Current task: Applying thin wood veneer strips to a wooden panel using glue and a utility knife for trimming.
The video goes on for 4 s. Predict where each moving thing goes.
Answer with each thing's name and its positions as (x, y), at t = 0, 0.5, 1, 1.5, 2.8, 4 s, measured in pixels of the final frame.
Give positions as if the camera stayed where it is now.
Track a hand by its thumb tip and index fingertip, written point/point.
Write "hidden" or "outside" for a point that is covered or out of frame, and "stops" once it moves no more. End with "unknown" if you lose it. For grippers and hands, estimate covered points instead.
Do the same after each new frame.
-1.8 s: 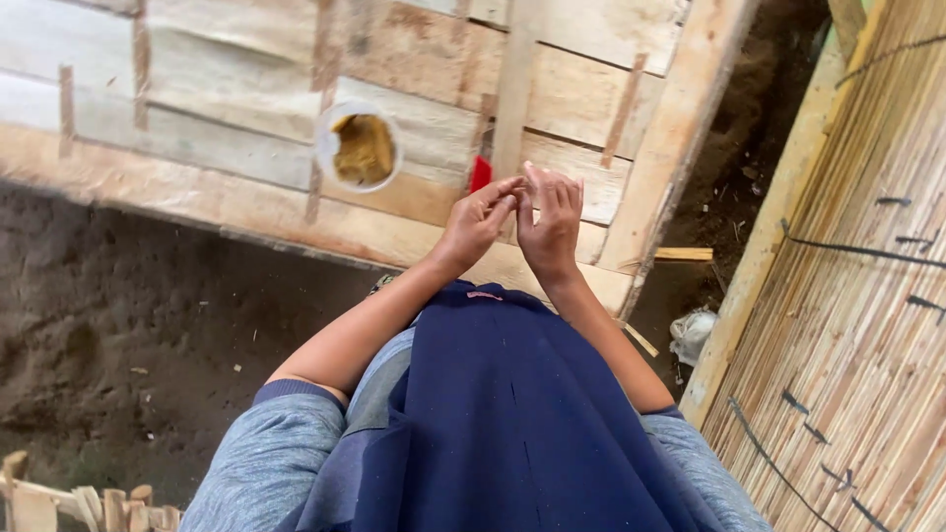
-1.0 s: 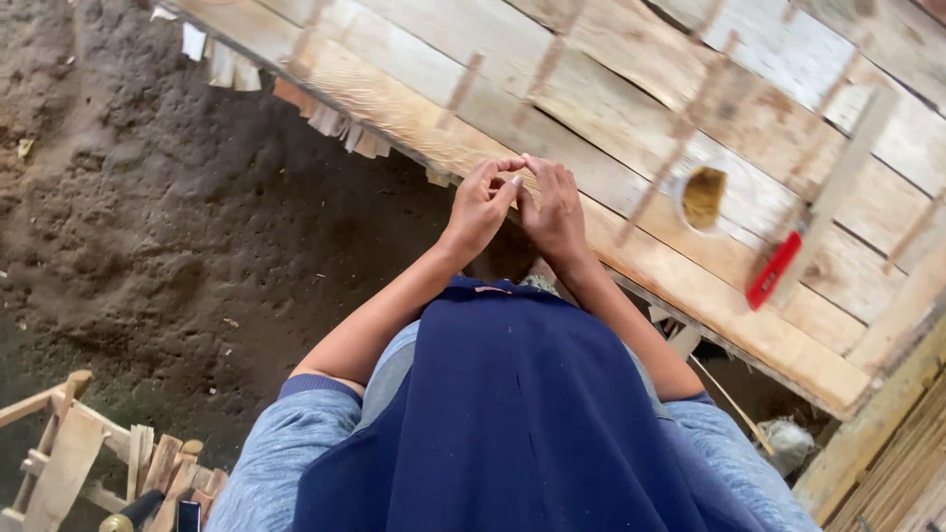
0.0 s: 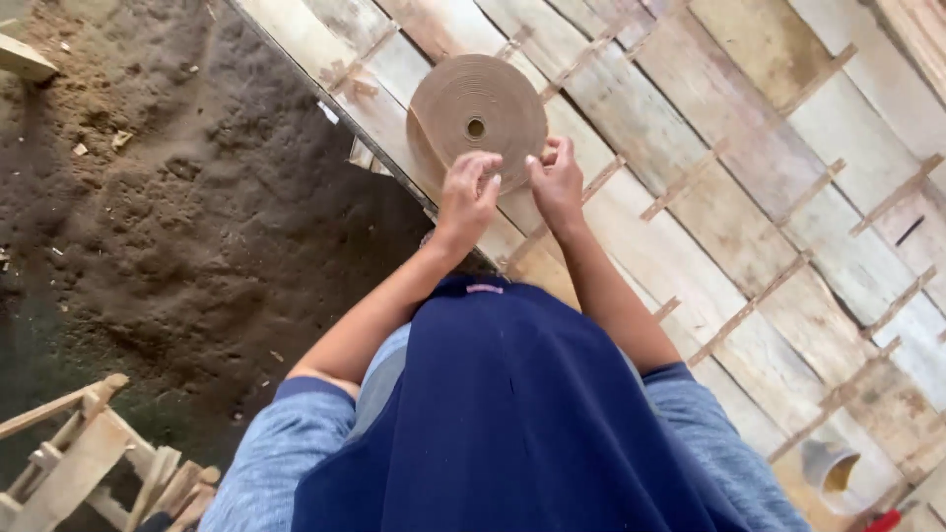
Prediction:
large roll of brown paper tape: (476, 126) (484, 145) (539, 141) (624, 238) outside (734, 392)
long strip of perforated brown tape: hidden hidden hidden hidden (632, 409) (678, 412)
left hand: (497, 176)/(500, 160) (466, 134)/(460, 109) (519, 142)/(527, 129) (565, 206)/(574, 231) (720, 212)/(745, 221) (613, 237)/(626, 271)
right hand: (528, 162)/(545, 142) (565, 179)/(577, 160) (594, 177)/(604, 172) (671, 250)/(677, 251) (705, 398)/(733, 391) (753, 351)/(763, 360)

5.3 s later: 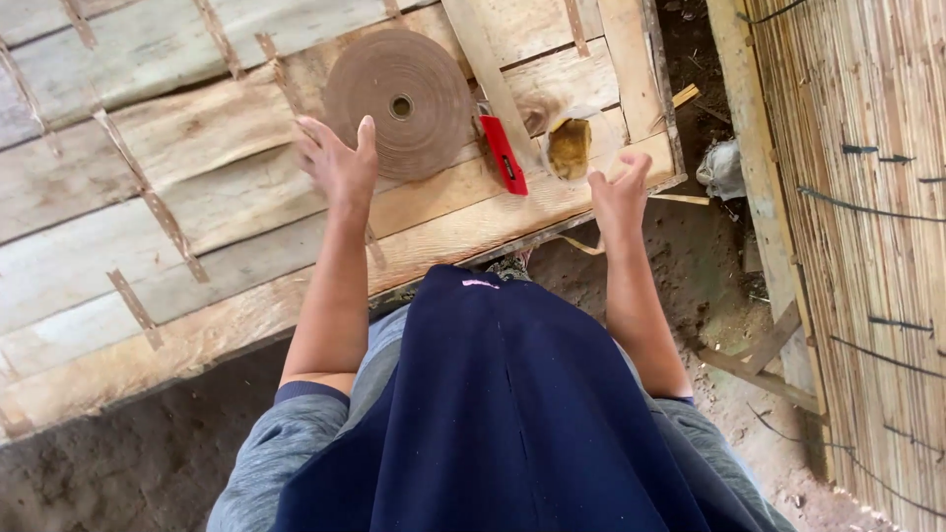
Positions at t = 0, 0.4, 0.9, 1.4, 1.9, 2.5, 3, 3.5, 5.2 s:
long strip of perforated brown tape: (588, 244) (552, 174) (490, 140) (458, 133) (454, 226) (529, 194) (500, 219) (410, 172) (495, 221)
left hand: (373, 123)/(306, 119) (549, 236)/(565, 205) (441, 236)/(443, 232) (432, 215)/(444, 231) (428, 267)/(449, 305) (516, 248)/(544, 229) (460, 173)/(489, 137) (408, 157)/(409, 160) (347, 10)/outside
right hand: (590, 173)/(621, 160) (571, 137)/(563, 93) (530, 55)/(538, 49) (472, 222)/(429, 186) (459, 231)/(433, 190) (548, 138)/(568, 132) (498, 114)/(495, 119) (457, 204)/(477, 175) unknown

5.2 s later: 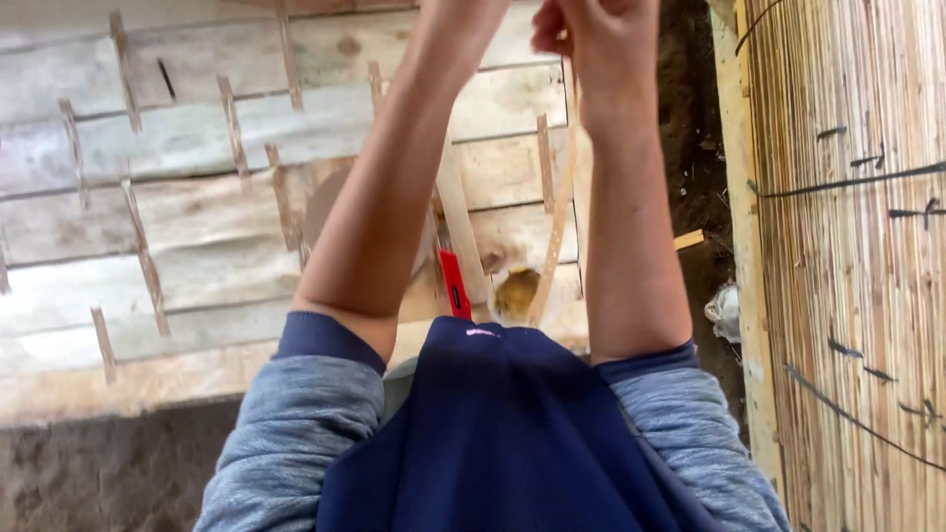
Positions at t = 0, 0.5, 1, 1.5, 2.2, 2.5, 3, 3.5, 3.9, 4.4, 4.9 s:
long strip of perforated brown tape: (562, 207) (579, 158) (534, 136) (536, 155) (543, 83) (532, 131) (522, 134) stops
left hand: (504, 10)/(514, 5) (486, 31)/outside (498, 52)/outside (486, 51)/outside (500, 47)/outside (475, 39)/outside (468, 35)/outside (475, 28)/outside (481, 25)/outside (483, 31)/outside (513, 8)/outside

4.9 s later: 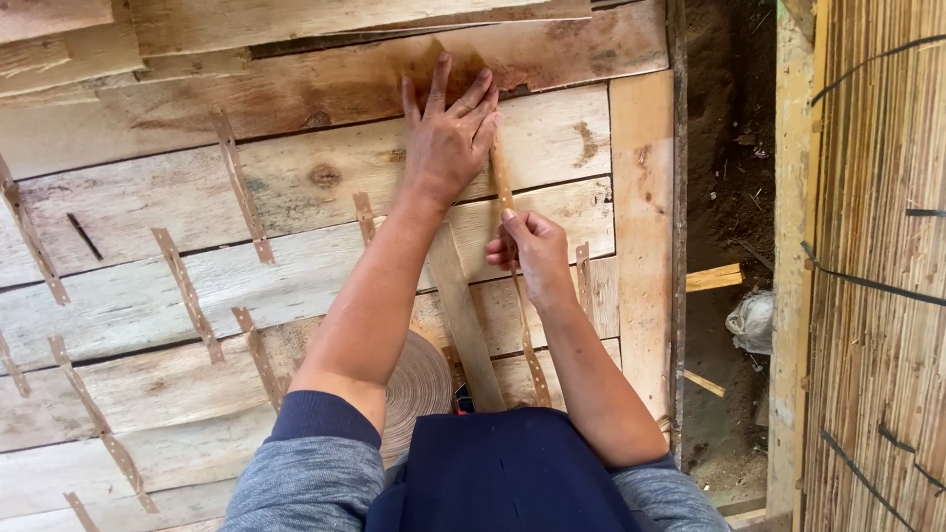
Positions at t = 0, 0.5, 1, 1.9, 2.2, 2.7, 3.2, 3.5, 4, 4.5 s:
long strip of perforated brown tape: (513, 259) (511, 252) (514, 241) (524, 250) (535, 265) (544, 315) (586, 115) (572, 89) (567, 83) (562, 183)
left hand: (501, 116)/(496, 85) (506, 128)/(497, 84) (514, 157)/(502, 80) (529, 192)/(527, 124) (532, 204)/(525, 122) (534, 205)/(527, 123) (540, 207)/(489, 102) (538, 211)/(498, 108) (540, 213)/(496, 109) (541, 224)/(515, 113)
right hand: (508, 211)/(504, 233) (506, 210)/(503, 229) (509, 205)/(507, 223) (518, 206)/(514, 215) (523, 205)/(518, 220) (512, 207)/(508, 206) (517, 133)/(587, 106) (497, 105)/(573, 89) (492, 113)/(568, 84) (531, 195)/(583, 154)

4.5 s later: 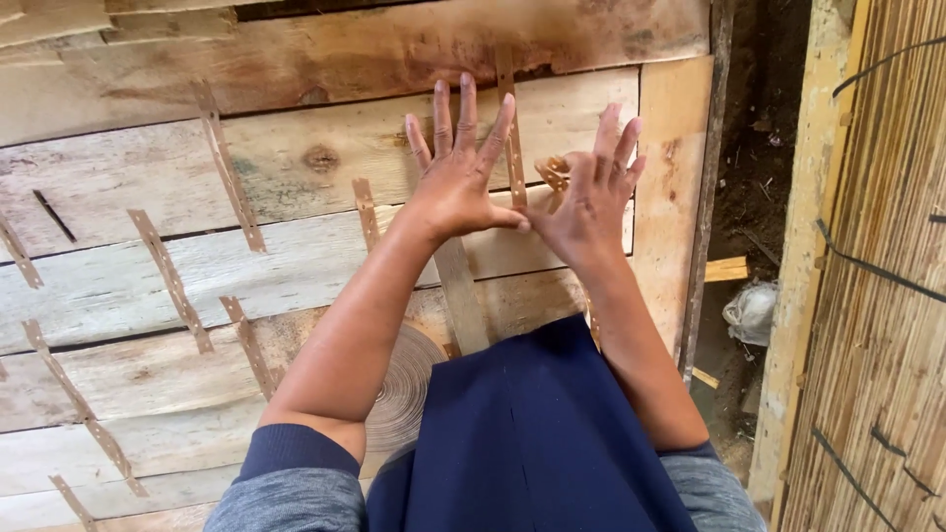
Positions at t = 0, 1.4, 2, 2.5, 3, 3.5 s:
long strip of perforated brown tape: (556, 174) (571, 221) (577, 309) (610, 393) (686, 468) outside
left hand: (529, 223)/(503, 93) (532, 197)/(484, 94) (516, 169)/(486, 105) (521, 254)/(562, 161) (661, 446)/(681, 377) (698, 497)/(707, 452)
right hand: (522, 185)/(582, 143) (487, 80)/(577, 46) (499, 214)/(565, 177) (604, 309)/(615, 307) outside/(811, 516) (713, 475)/(775, 434)

